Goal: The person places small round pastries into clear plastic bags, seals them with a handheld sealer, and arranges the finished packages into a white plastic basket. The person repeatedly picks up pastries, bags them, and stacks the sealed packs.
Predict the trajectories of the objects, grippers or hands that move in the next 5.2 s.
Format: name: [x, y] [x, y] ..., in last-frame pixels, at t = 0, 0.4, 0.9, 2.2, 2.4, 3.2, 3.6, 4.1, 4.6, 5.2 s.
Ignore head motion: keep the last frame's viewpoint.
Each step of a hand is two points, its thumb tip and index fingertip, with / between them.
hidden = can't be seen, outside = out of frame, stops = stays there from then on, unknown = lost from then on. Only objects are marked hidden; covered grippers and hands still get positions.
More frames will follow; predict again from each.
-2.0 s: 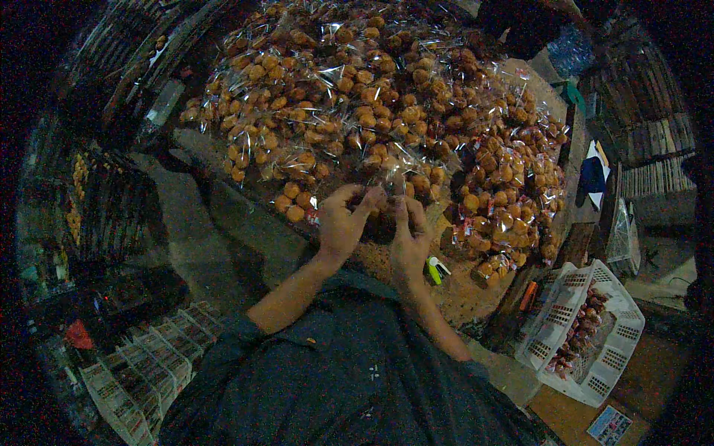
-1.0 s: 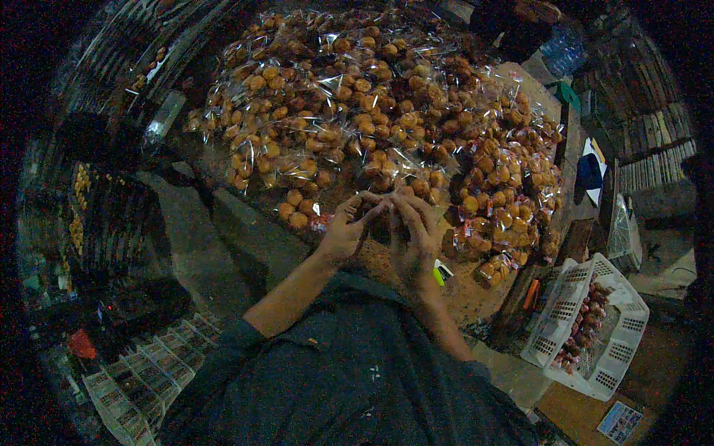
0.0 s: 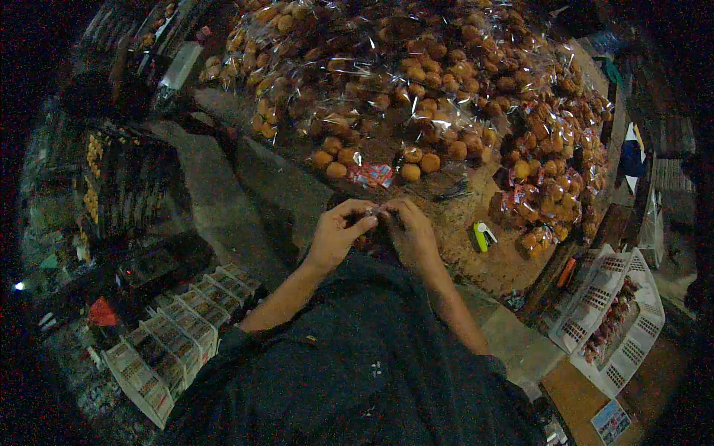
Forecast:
clear bag of round pastries: [369, 231] [323, 223] [309, 227] [297, 216] [298, 212] [309, 216] [311, 218] [315, 226] [311, 224] [346, 243]
left hand: [373, 220]/[372, 214] [323, 205]/[308, 190] [310, 208]/[303, 192] [299, 196]/[293, 187] [300, 192]/[297, 184] [311, 196]/[303, 187] [311, 199]/[306, 193] [316, 205]/[311, 198] [318, 204]/[314, 197] [359, 222]/[354, 215]
right hand: [387, 215]/[384, 206] [377, 192]/[379, 177] [379, 185]/[380, 170] [367, 188]/[370, 173] [372, 186]/[374, 176] [377, 192]/[372, 179] [382, 183]/[382, 173] [376, 180]/[381, 167] [350, 190]/[350, 177] [371, 232]/[375, 222]

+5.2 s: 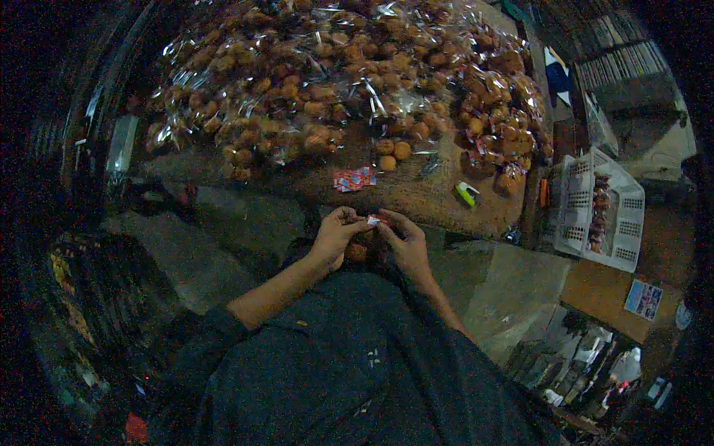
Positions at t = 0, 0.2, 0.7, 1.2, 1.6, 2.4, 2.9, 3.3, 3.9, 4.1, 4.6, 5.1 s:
clear bag of round pastries: [364, 245] [384, 236] [422, 223] [435, 211] [424, 202] [412, 199] [420, 202] [485, 159] stops
lime green and white stapler: [466, 194] [466, 194] [466, 194] [463, 189] [456, 186] [448, 179] [455, 176] [462, 187] stops
orange stapler: [543, 193] [543, 193] [543, 193] [543, 193] [543, 193] [543, 193] [543, 193] [543, 193] [503, 185] [478, 196] [477, 167] [459, 190]
small red and white label: [375, 221] [399, 214] [435, 203] [440, 198] hidden hidden hidden hidden hidden hidden hidden hidden
left hand: [367, 222]/[359, 218] [392, 214]/[383, 207] [433, 206]/[420, 192] [437, 202]/[426, 190] [434, 198]/[428, 187] [425, 188]/[417, 175] [428, 190]/[420, 175] [421, 95]/[416, 93] [480, 180]/[485, 160] [471, 199]/[472, 186] [457, 124]/[459, 147] [461, 154]/[457, 172]
right hand: [382, 226]/[379, 217] [404, 219]/[399, 213] [444, 204]/[441, 198] [458, 188]/[459, 186] [450, 172]/[439, 180] [454, 166]/[439, 179] [447, 162]/[445, 167] [487, 172]/[497, 170] [505, 186]/[507, 181] [483, 187]/[475, 189] [468, 206]/[472, 200] [498, 215]/[493, 212]

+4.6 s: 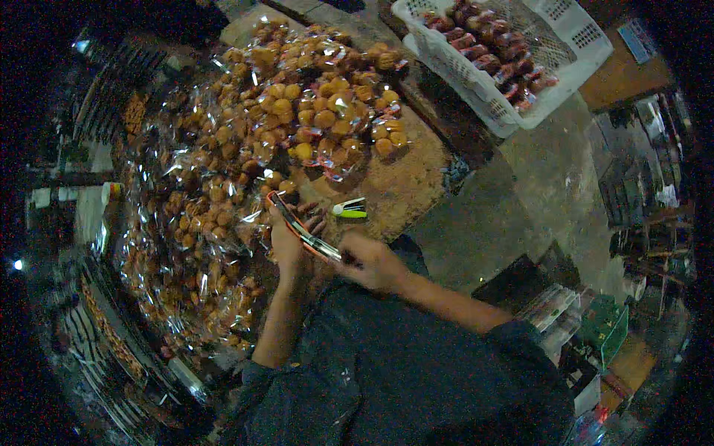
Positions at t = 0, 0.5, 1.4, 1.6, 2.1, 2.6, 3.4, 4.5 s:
orange stapler: [303, 229] [333, 238] [339, 238] [335, 238] [325, 224] [333, 224] [370, 192] [399, 204]
left hand: [267, 206]/[296, 207] [308, 205]/[326, 215] [319, 205]/[341, 214] [314, 206]/[337, 214] [299, 194]/[324, 199] [312, 193]/[332, 196] [360, 199]/[351, 181] [343, 240]/[328, 224]
right hand: [333, 266]/[336, 250] [399, 198]/[400, 191] [407, 287]/[398, 279] [399, 286]/[394, 279] [381, 256]/[377, 246] [356, 244]/[356, 234] [381, 199]/[363, 202] [357, 219]/[349, 195]

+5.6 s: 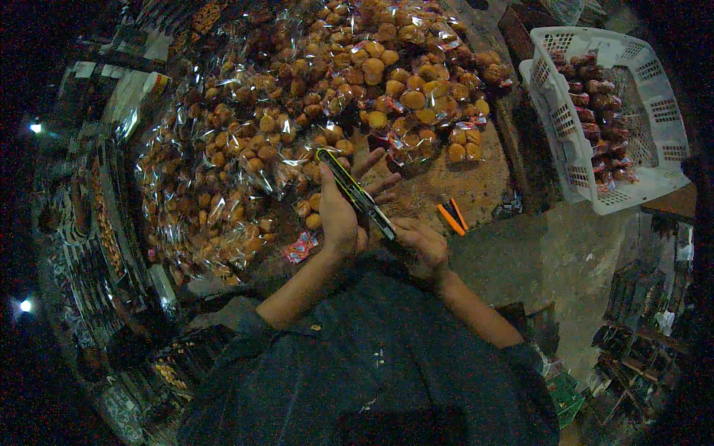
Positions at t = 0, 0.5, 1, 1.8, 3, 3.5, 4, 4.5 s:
lime green and white stapler: [358, 195] [403, 231] [407, 220] [411, 207] stops
black stapler: [357, 195] [357, 195] [358, 195] [375, 198] [358, 190] [410, 211] [364, 222] hidden
left hand: [323, 162]/[356, 158] [396, 216]/[403, 244] [363, 210]/[346, 200] [372, 186]/[369, 183] [300, 158]/[335, 143] [403, 231]/[408, 188] [348, 233]/[334, 217] [342, 232]/[328, 221]
right hand: [388, 245]/[394, 232] [408, 217]/[403, 205] [405, 209]/[409, 191] [396, 207]/[398, 192] [405, 228]/[402, 216] [411, 206]/[408, 195] [356, 226]/[361, 207] [358, 184]/[367, 171]

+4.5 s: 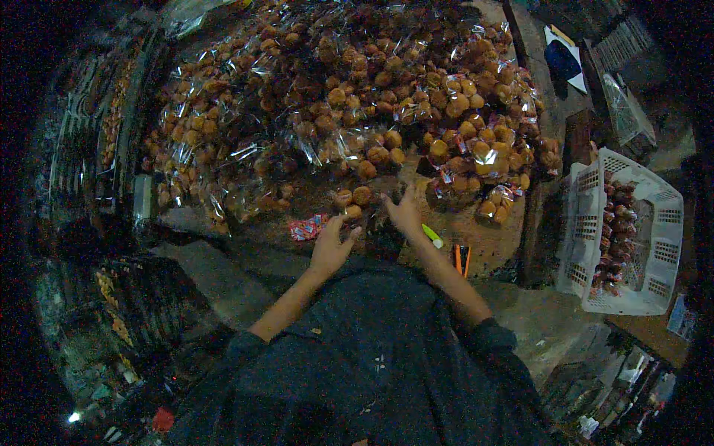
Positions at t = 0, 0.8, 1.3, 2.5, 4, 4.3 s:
clear bag of round pastries: [385, 151] [390, 153] [414, 170] [415, 236] [256, 175] [272, 184]
left hand: [360, 231]/[349, 214] [335, 211]/[324, 198] [329, 219]/[326, 209] [413, 235]/[410, 206] [272, 171]/[308, 180] [302, 155]/[332, 180]
right hand: [385, 193]/[398, 184] [406, 145]/[420, 147] [428, 166]/[444, 159] [464, 191]/[448, 197] [350, 148]/[351, 170] [352, 155]/[358, 147]

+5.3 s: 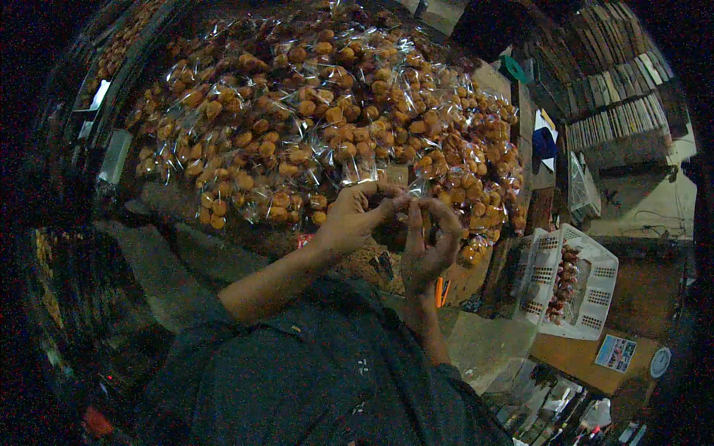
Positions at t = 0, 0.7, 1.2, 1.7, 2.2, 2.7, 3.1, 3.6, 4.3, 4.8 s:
clear bag of round pastries: [395, 226] [379, 218] [336, 232] [282, 272] [288, 279] [293, 275] [296, 269] [318, 273] [373, 290] [393, 282]
small red and white label: hidden hidden hidden hidden hidden hidden [324, 246] [325, 249] [385, 271] [402, 265]
left hand: [401, 203]/[404, 191] [384, 201]/[382, 198] [332, 216]/[315, 191] [271, 256]/[254, 247] [279, 262]/[263, 256] [284, 258]/[269, 252] [288, 252]/[275, 245] [320, 252]/[318, 241] [383, 275]/[376, 266] [394, 263]/[387, 254]
right hand: [419, 209]/[419, 199] [397, 204]/[399, 189] [351, 219]/[349, 212] [318, 255]/[320, 241] [324, 260]/[319, 249] [327, 253]/[322, 244] [331, 250]/[329, 239] [336, 258]/[332, 243] [392, 274]/[391, 269] [414, 275]/[429, 259]

